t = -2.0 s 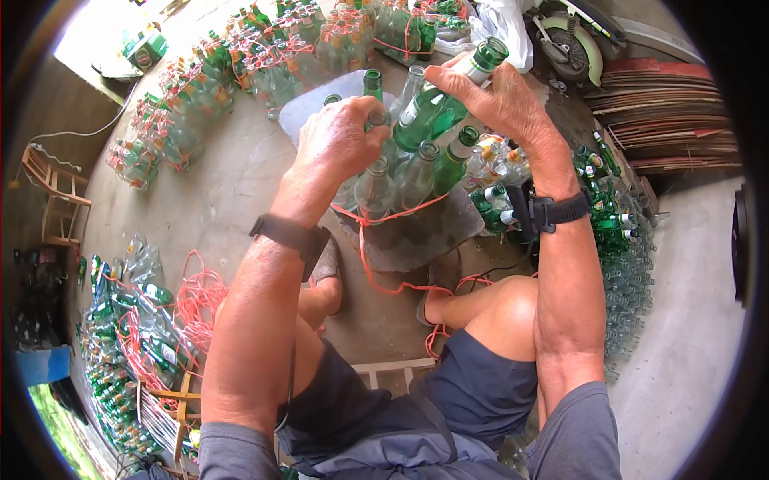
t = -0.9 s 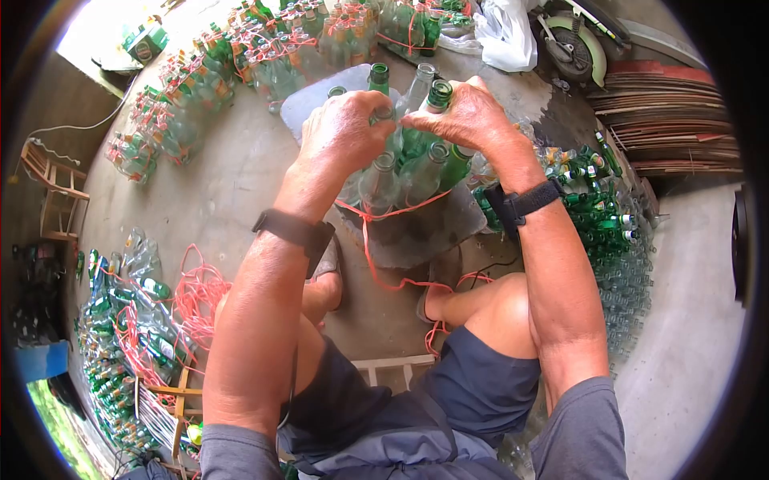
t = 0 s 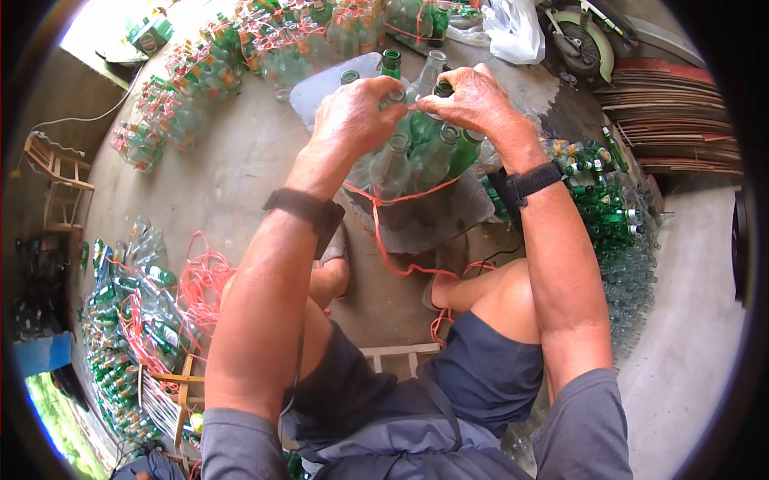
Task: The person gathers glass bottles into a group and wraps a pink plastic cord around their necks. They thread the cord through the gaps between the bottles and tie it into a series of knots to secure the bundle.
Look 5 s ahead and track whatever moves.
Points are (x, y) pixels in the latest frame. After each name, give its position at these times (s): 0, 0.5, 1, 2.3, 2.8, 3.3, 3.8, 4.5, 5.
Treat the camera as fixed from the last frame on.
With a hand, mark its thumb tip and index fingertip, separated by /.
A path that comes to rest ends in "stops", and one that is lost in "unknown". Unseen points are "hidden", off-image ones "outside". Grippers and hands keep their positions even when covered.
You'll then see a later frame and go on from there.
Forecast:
pink plastic cord: (377, 232) (377, 232) (377, 232) (377, 232) (380, 227) (398, 195) (409, 178) (406, 163) (405, 156)
left hand: (401, 109)/(395, 90) (401, 107)/(396, 89) (399, 108)/(395, 89) (361, 102)/(359, 82) (342, 140)/(343, 126) (382, 184)/(372, 139) (406, 180)/(388, 134) (411, 167)/(393, 137) (412, 168)/(397, 142)
right hand: (423, 110)/(438, 84) (430, 80)/(433, 85) (426, 76)/(431, 84) (396, 244)/(418, 232) (382, 248)/(387, 256) (409, 192)/(413, 196) (411, 176)/(418, 174) (412, 148)/(427, 148) (408, 140)/(424, 139)

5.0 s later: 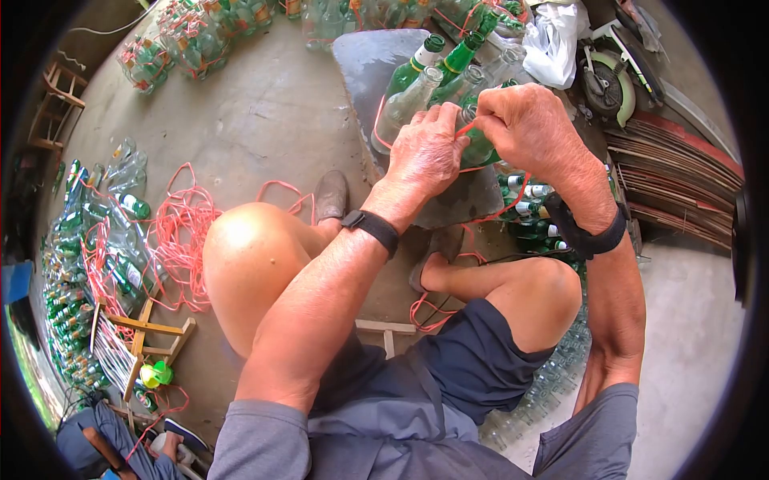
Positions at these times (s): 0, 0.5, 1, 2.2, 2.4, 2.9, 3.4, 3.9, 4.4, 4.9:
pink plastic cord: (466, 128) (465, 121) (463, 109) (463, 125) (460, 116) (452, 134) (491, 126) (540, 110) (463, 28) (456, 28)
left hand: (464, 143)/(456, 114) (463, 142)/(457, 114) (463, 144)/(456, 115) (459, 142)/(452, 112) (465, 141)/(451, 104) (459, 147)/(458, 108) (445, 122)/(450, 120) (446, 112)/(455, 116) (424, 100)/(444, 126) (419, 97)/(442, 124)
right hand: (486, 114)/(497, 119) (485, 104)/(491, 106) (483, 91)/(488, 93) (476, 154)/(477, 153) (463, 151)/(472, 156) (455, 148)/(470, 151) (533, 141)/(541, 143) (632, 119)/(631, 132) (532, 26)/(530, 32) (496, 27)/(497, 30)

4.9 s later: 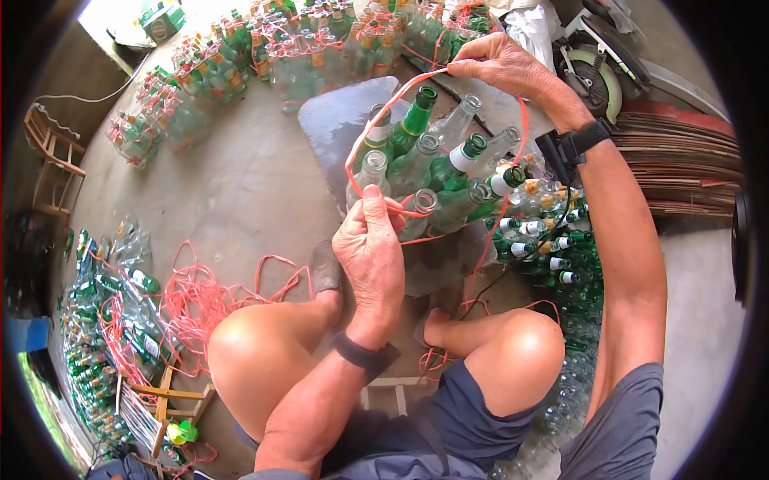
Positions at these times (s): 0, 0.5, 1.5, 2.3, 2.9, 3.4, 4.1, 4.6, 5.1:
pink plastic cord: (402, 89) (381, 102) (397, 104) (403, 105) (394, 196) (391, 191) (389, 187) stops
left hand: (370, 189)/(401, 211) (368, 185)/(399, 208) (369, 176)/(399, 207) (377, 176)/(398, 206) (428, 209)/(412, 183) stops
right hand: (450, 70)/(454, 72) (425, 82)/(429, 82) (451, 92)/(454, 104) (476, 105)/(473, 116) (500, 114)/(487, 118) (522, 148)/(503, 136) (509, 159)/(511, 147) (513, 202)/(526, 171) (510, 204)/(516, 162)

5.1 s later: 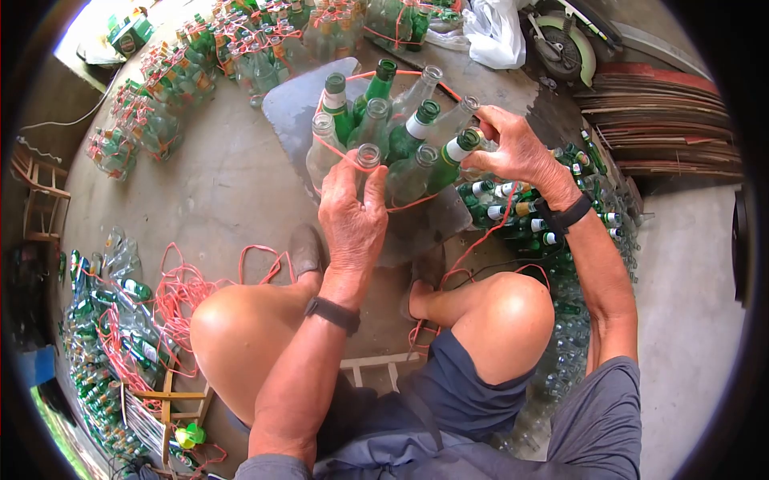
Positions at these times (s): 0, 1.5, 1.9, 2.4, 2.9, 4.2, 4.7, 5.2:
pink plastic cord: (342, 155) (342, 146) (346, 143) (340, 145) (342, 147) (389, 167) (390, 166) (395, 165)
right hand: (472, 163)/(473, 121) (466, 166)/(484, 159) (463, 164)/(480, 164) (464, 168)/(478, 171) (434, 182)/(449, 185) (345, 151)/(352, 142) (356, 143)/(361, 136) (376, 135)/(384, 129)

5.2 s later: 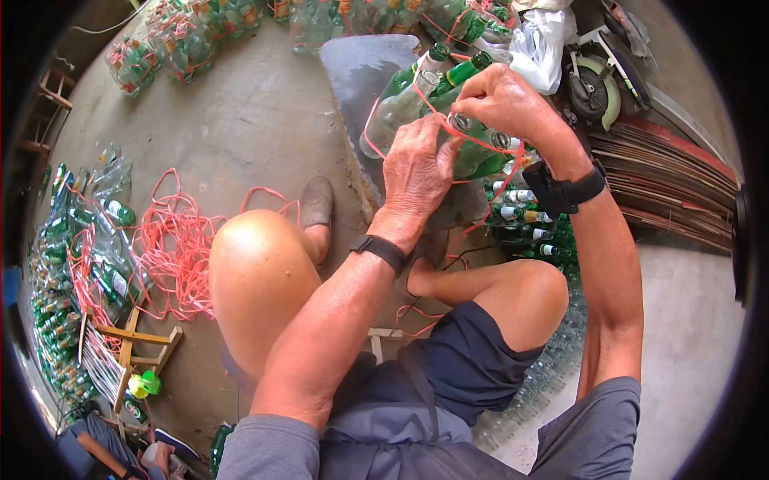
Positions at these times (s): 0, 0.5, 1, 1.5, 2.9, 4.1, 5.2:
pink plastic cord: (467, 137) (460, 134) (462, 137) (463, 137) (460, 135) (461, 139) (362, 219)
right hand: (460, 106)/(464, 104) (471, 115)/(471, 113) (465, 113)/(463, 108) (465, 111)/(464, 107) (480, 131)/(484, 137) (456, 162)/(460, 169) (345, 296)/(349, 288)

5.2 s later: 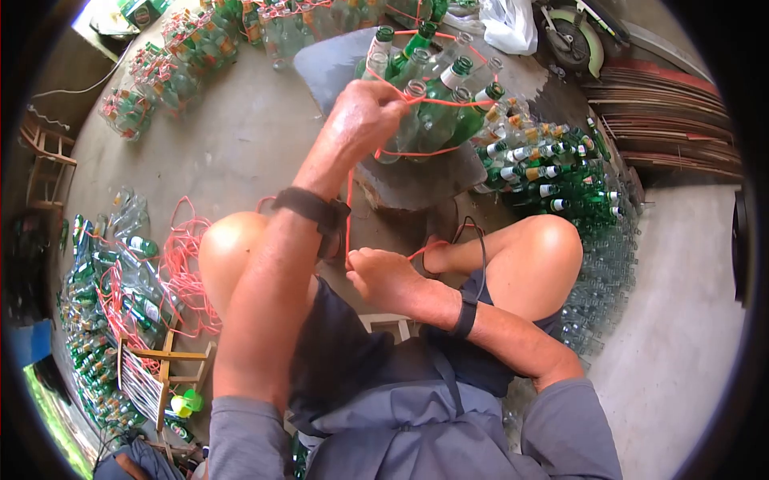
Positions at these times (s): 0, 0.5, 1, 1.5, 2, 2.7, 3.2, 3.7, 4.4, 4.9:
pink plastic cord: (350, 198) (320, 269) (401, 97) (398, 94) (400, 95) (401, 92) (403, 89) (409, 89) stops
left hand: (406, 104)/(398, 106) (392, 97)/(391, 95) (385, 99)/(386, 97) (381, 91)/(373, 95) (381, 87)/(370, 99) (386, 83)/(375, 98) (388, 84)/(385, 98) (396, 86)/(398, 92) stops
right hand: (351, 275)/(355, 268) (361, 308)/(360, 301) (431, 91)/(424, 87) (410, 77)/(393, 85) (413, 81)/(393, 90) (420, 74)/(404, 74) (422, 62)/(424, 57) (425, 68)/(436, 60) (429, 47)/(431, 42) (419, 41)/(424, 48)

